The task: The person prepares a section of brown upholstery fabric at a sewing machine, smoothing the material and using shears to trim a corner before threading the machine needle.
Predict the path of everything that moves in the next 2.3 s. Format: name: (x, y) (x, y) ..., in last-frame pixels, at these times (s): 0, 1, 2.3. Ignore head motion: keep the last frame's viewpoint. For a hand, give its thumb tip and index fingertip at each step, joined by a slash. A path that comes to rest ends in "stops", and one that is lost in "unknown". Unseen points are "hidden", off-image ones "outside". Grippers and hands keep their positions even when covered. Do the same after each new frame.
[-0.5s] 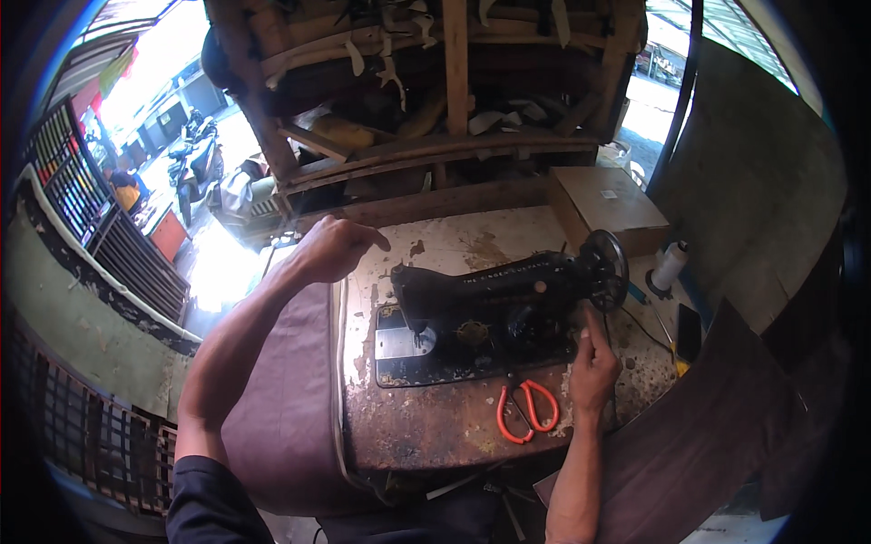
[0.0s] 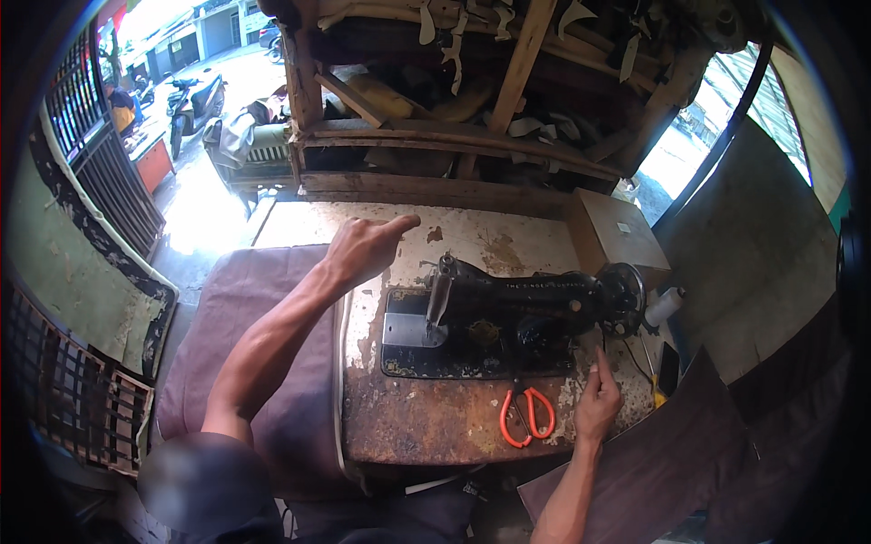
left hand: (389, 232)/(414, 221) (389, 212)/(402, 207) (399, 382)/(396, 378)
right hand: (596, 368)/(599, 348) (582, 357)/(585, 335) (512, 437)/(527, 393)

